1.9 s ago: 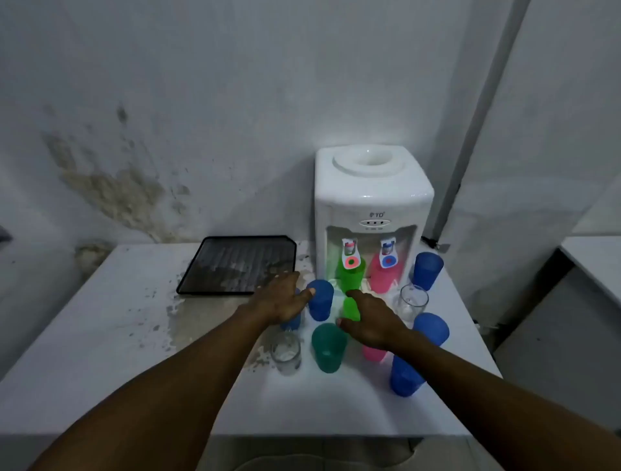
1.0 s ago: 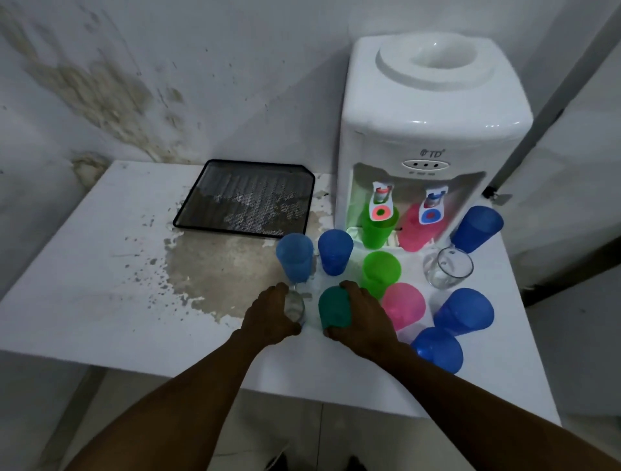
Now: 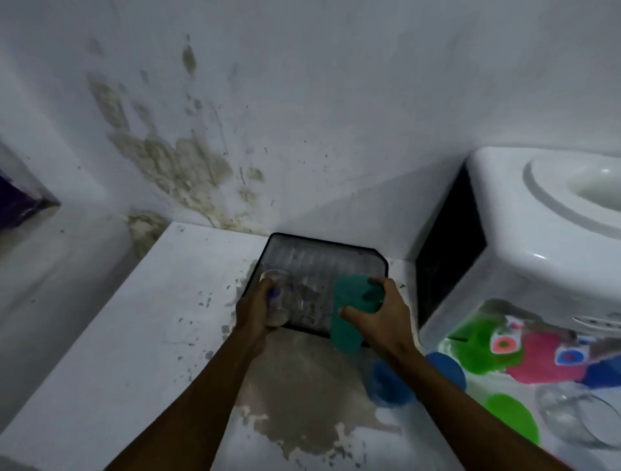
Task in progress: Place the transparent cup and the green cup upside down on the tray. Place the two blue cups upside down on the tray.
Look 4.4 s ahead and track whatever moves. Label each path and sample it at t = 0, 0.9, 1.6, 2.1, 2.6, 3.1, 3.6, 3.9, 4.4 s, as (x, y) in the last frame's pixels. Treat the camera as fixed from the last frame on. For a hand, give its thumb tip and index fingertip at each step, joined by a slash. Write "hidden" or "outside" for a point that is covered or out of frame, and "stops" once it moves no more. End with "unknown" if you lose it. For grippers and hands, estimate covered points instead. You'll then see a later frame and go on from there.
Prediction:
small transparent glass cup: (278, 297) (292, 241) (289, 243) stops
dark green plastic cup: (353, 311) (329, 273) (311, 253) stops
light blue plastic cup: (387, 382) (387, 382) (387, 382) (387, 382) (387, 382) (387, 382) (396, 385) (371, 364) (331, 296)
dark blue plastic cup: (445, 372) (445, 372) (445, 372) (445, 372) (445, 372) (445, 372) (436, 377) (428, 376) (389, 336)
left hand: (275, 280)/(278, 286) (300, 252)/(296, 235) (291, 257)/(285, 227) (289, 252)/(285, 233) (295, 261)/(279, 223) (327, 300)/(324, 274) (394, 418)/(404, 360) (389, 376)/(377, 328) (333, 268)/(327, 286)
right hand: (343, 311)/(366, 281) (319, 258)/(330, 264) (309, 252)/(319, 232) (301, 255)/(314, 225) (302, 261)/(324, 222) (346, 299)/(358, 274) (443, 397)/(437, 336) (420, 399)/(432, 347) (380, 335)/(403, 307)

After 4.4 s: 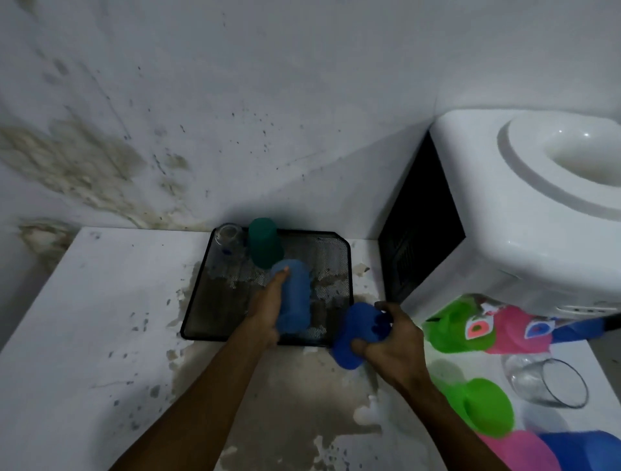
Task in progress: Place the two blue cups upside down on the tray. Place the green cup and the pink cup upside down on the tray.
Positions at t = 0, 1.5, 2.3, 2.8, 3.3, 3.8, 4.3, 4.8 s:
light blue plastic cup: (292, 296) (306, 243) (298, 244) stops
dark blue plastic cup: (360, 334) (329, 252) (332, 247) stops
bright green plastic cup: (476, 405) (476, 405) (476, 405) (476, 405) (484, 406) (408, 384) (254, 313) (222, 278)
pink plastic cup: (519, 453) (519, 453) (519, 453) (519, 453) (513, 457) (479, 415) (328, 351) (287, 301)
left hand: (290, 270)/(286, 287) (293, 261)/(296, 235) (321, 290)/(316, 260) (445, 408)/(443, 368) (497, 441)/(482, 366) (432, 398)/(405, 349) (246, 296)/(260, 296) (230, 285)/(199, 271)
right hand: (351, 344)/(373, 304) (328, 261)/(332, 231) (347, 309)/(362, 275) (471, 426)/(475, 397) outside/(541, 424) (478, 450)/(497, 381) (320, 333)/(336, 309) (267, 278)/(286, 286)

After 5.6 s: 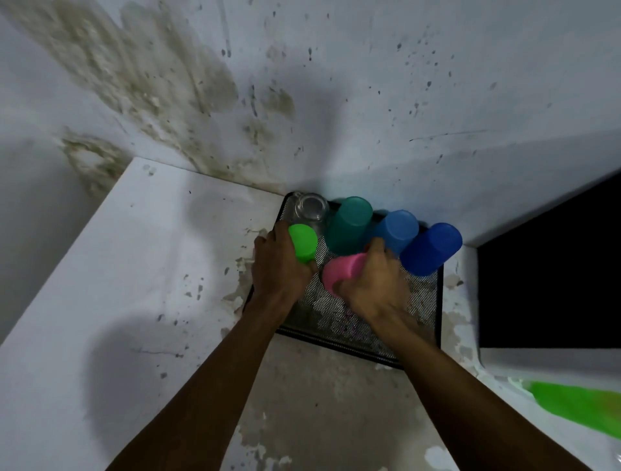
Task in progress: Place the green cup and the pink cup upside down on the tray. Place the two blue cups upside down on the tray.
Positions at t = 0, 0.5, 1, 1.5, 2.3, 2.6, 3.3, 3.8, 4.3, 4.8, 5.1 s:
pink plastic cup: (343, 273) (340, 259) stops
blue plastic cup: outside outside outside outside outside outside outside (460, 432) (315, 348) (284, 291) (287, 287)
blue plastic cup: outside outside outside outside outside outside outside outside (427, 398) (353, 314) (338, 303)
left hand: (317, 264)/(288, 228) (312, 265)/(284, 232) (326, 295)/(283, 237) (447, 432)/(432, 407) outside outside outside (539, 468)/(485, 438) (340, 362)/(338, 379) (306, 316)/(271, 281) (307, 318)/(277, 274)
right hand: (334, 286)/(364, 252) (329, 273)/(356, 246) (346, 302)/(388, 262) outside/(522, 449) outside outside outside outside (429, 414)/(451, 380) (348, 343)/(379, 304) (326, 326)/(353, 286)

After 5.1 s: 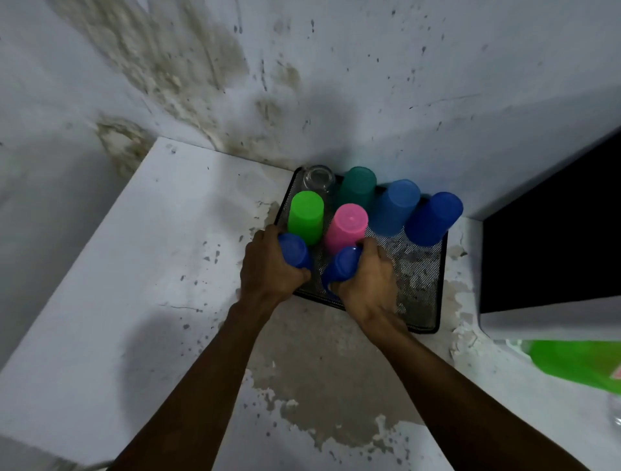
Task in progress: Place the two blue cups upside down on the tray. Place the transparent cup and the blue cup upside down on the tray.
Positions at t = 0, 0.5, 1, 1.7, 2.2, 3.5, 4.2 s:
transparent glass mug: outside outside outside outside outside outside (410, 351)
blue plastic cup: outside outside outside outside outside outside (508, 419)
left hand: (312, 276)/(285, 237) (311, 276)/(286, 233) (333, 303)/(295, 253) outside outside outside (432, 350)/(424, 342)
right hand: (329, 284)/(356, 248) (318, 280)/(351, 249) (367, 326)/(404, 289) outside outside outside (487, 413)/(489, 389)

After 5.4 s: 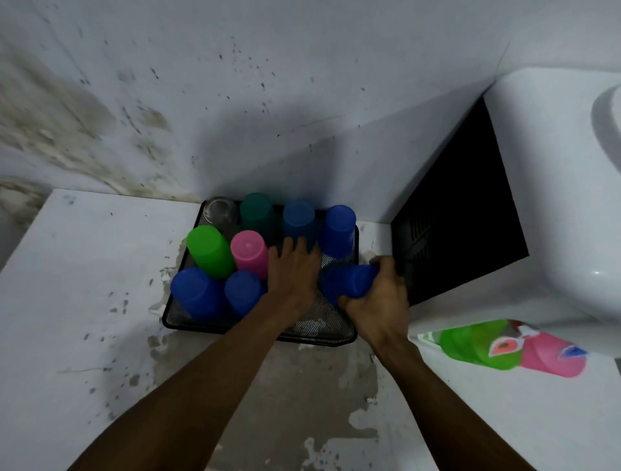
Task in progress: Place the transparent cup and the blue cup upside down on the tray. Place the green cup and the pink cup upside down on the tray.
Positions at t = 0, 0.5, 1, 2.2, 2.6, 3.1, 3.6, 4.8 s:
blue plastic cup: (347, 282) (334, 264) stops
bright green plastic mug: (478, 344) (478, 344) (478, 344) (478, 346) (477, 345) (411, 375) (302, 323) (294, 295)
pink plastic mug: (551, 354) (551, 354) (551, 354) (547, 354) (554, 364) (492, 425) (370, 344) (329, 304)
left hand: (304, 284)/(313, 249) (293, 277)/(303, 247) (297, 276)/(303, 245) (515, 377)/(463, 318) (506, 376)/(470, 329) (440, 405)/(404, 357) (323, 355)/(287, 317) (300, 332)/(290, 291)
right hand: (338, 299)/(369, 263) (332, 281)/(344, 246) (329, 285)/(351, 250) (538, 372)/(577, 349) (534, 375)/(566, 349) (488, 428)/(498, 404) (358, 359)/(384, 321) (318, 320)/(339, 284)

